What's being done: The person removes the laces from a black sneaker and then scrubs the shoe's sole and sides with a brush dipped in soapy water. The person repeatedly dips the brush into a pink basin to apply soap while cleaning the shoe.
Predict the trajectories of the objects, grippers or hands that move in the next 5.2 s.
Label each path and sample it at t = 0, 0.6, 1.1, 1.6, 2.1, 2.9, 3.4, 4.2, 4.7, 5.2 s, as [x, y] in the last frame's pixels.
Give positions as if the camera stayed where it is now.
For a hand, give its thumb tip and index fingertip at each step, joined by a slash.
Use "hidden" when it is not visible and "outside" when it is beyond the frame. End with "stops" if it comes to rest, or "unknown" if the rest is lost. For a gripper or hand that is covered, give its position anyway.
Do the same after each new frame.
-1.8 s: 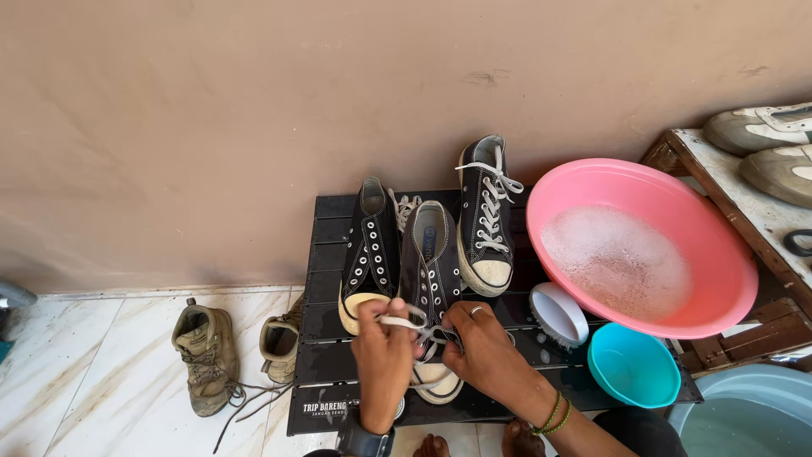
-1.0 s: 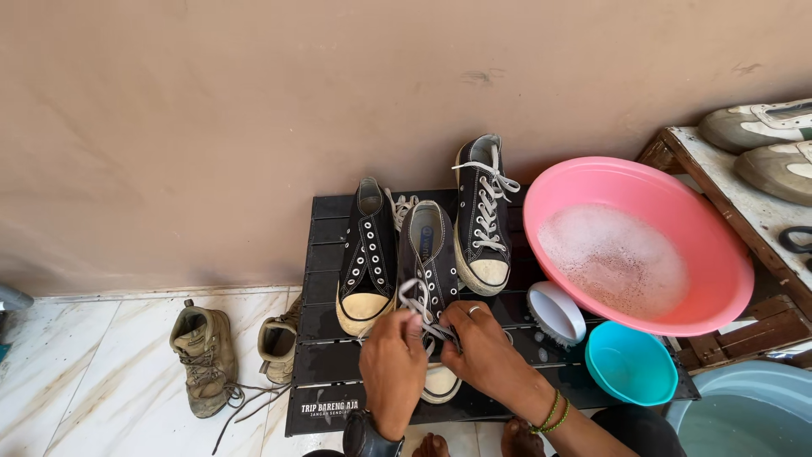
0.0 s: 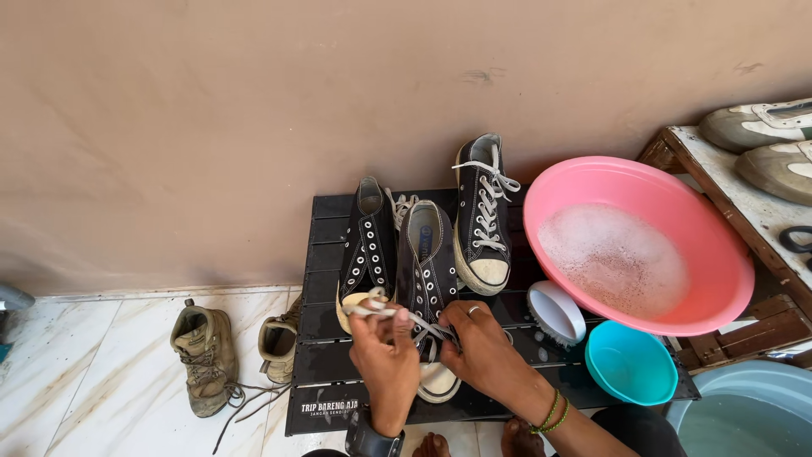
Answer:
white shoelace: [391, 312] [368, 317] [378, 318] [418, 338] [411, 325] [455, 333] [442, 319] [405, 331] [405, 354] [401, 352]
left hand: [404, 312]/[384, 300] [358, 312]/[344, 328] [409, 331]/[388, 323] [420, 346]/[418, 333] [416, 334]/[407, 335] [441, 345]/[429, 315] [452, 337]/[449, 324] [398, 316]/[399, 315] [428, 342]/[409, 324] [396, 323]/[399, 325]
right hand: [453, 345]/[442, 326] [453, 347]/[441, 326] [448, 344]/[419, 338] [449, 344]/[436, 330] [448, 338]/[440, 330] [439, 324]/[439, 329] [439, 348]/[433, 337] [432, 344]/[433, 323] [441, 340]/[436, 320] [442, 341]/[436, 321]

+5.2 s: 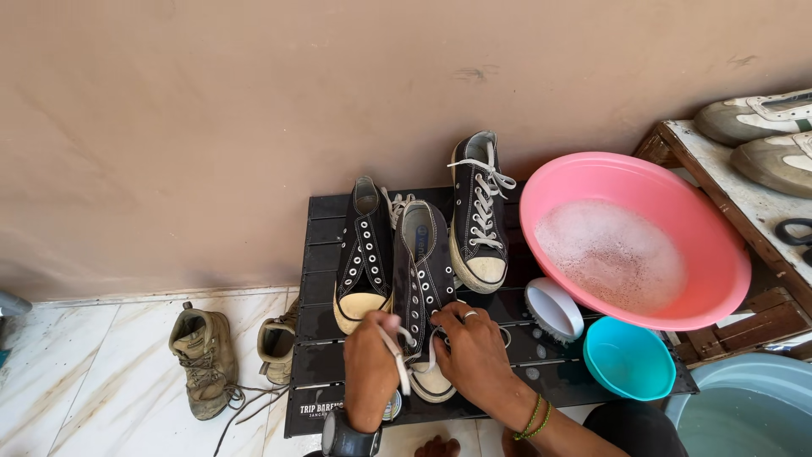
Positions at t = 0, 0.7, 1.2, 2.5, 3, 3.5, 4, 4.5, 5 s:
white shoelace: [398, 350] [401, 350] [400, 345] [411, 356] [385, 332] [356, 331] [404, 345] [407, 347] [398, 336]
left hand: [393, 321]/[396, 323] [398, 318]/[396, 303] [402, 314]/[383, 310] [405, 346]/[408, 345] [389, 310]/[383, 310] [352, 307]/[333, 306] [408, 337]/[403, 309] [392, 356]/[410, 304] [382, 343]/[386, 309]
right hand: [440, 338]/[434, 319] [437, 338]/[432, 320] [436, 339]/[433, 324] [435, 338]/[433, 327] [436, 339]/[433, 326] [425, 349]/[430, 337] stops

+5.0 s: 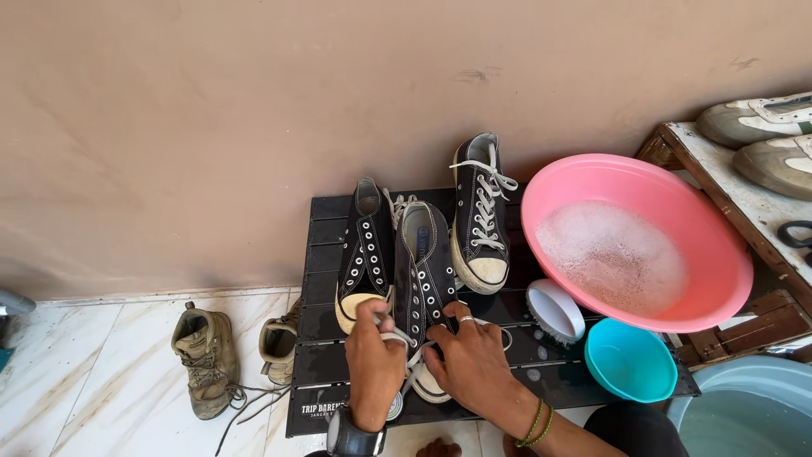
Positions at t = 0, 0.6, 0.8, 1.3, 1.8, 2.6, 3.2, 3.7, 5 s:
white shoelace: [398, 338] [408, 351] [391, 332] [366, 323] [412, 342] [435, 317] [389, 324] [437, 317] [400, 314]
left hand: [382, 344]/[386, 311] [419, 340]/[399, 309] [383, 337]/[385, 302] [370, 311]/[358, 296] [414, 310]/[423, 302] [453, 348]/[445, 305] [371, 315]/[385, 308] [432, 334]/[437, 338] [400, 317]/[407, 294]
right hand: [427, 349]/[432, 338] [423, 348]/[436, 340] [427, 349]/[434, 338] [427, 350]/[435, 342] [427, 359]/[408, 300] [441, 317]/[429, 313] [429, 353]/[428, 358] [437, 324]/[438, 303] [410, 361]/[416, 370]

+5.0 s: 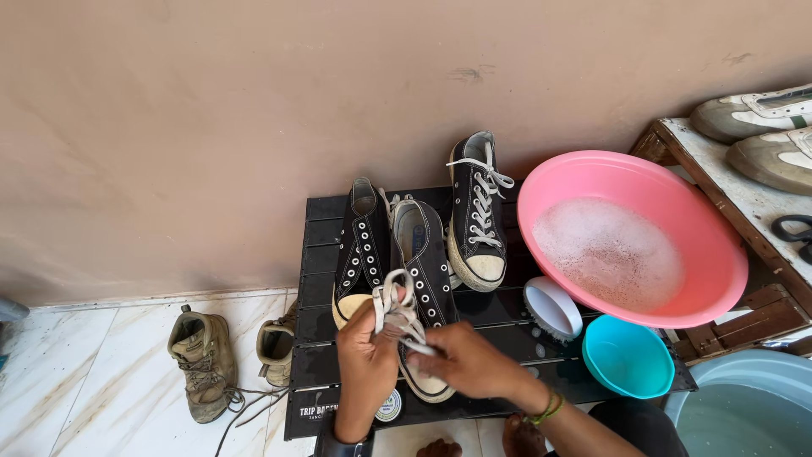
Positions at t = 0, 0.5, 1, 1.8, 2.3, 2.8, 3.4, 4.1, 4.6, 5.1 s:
black canvas sneaker with blue insole label: [426, 294] [426, 294] [426, 294] [422, 304] [424, 303] [427, 301] [430, 305] [433, 320] [400, 300] [419, 301]
white shoelace: [398, 315] [427, 321] [424, 310] [410, 209] [395, 174] [400, 204] stops
black sneaker with white laces: hidden hidden hidden [443, 261] [443, 261] hidden hidden hidden [442, 245] [460, 257]
left hand: [398, 318]/[405, 294] [435, 335]/[438, 314] [439, 335]/[435, 308] [474, 363]/[428, 354] unknown
right hand: [409, 361]/[415, 371] [431, 317]/[430, 303] [428, 318]/[429, 299] [426, 225]/[429, 212] [404, 172]/[400, 169] [406, 260]/[428, 208] [446, 300]/[447, 258] [459, 295]/[453, 286] [435, 282]/[421, 269] [490, 294]/[447, 268]

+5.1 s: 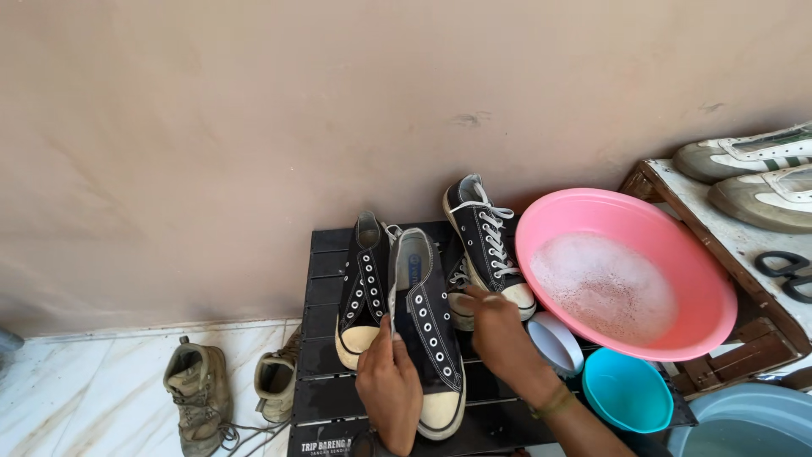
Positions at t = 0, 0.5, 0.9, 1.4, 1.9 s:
left hand: [398, 339]/[385, 316] [434, 355]/[410, 321] [418, 354]/[425, 339] [449, 404]/[420, 341] [466, 406]/[425, 342]
right hand: [491, 323]/[450, 297] [434, 353]/[448, 323] [456, 354]/[445, 339] [444, 353]/[453, 307] [439, 364]/[449, 337]

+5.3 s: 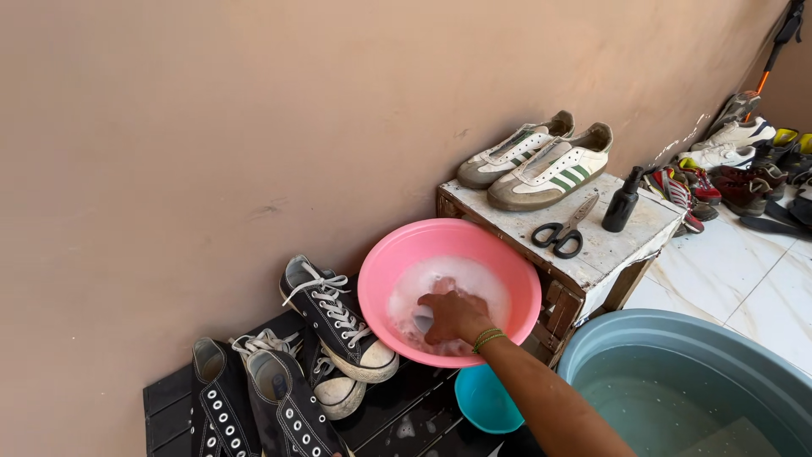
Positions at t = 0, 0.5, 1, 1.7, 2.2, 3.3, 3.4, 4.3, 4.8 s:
black canvas sneaker with blue insole label: hidden hidden [305, 435] [305, 399] [299, 436] [282, 453] stops
white scrub brush: [425, 322] [427, 318] [403, 294] [321, 439] outside outside outside outside outside
right hand: [431, 340]/[421, 305] [431, 336]/[423, 301] [400, 317]/[404, 266] [344, 456]/[301, 415] outside/[287, 445] outside outside outside outside

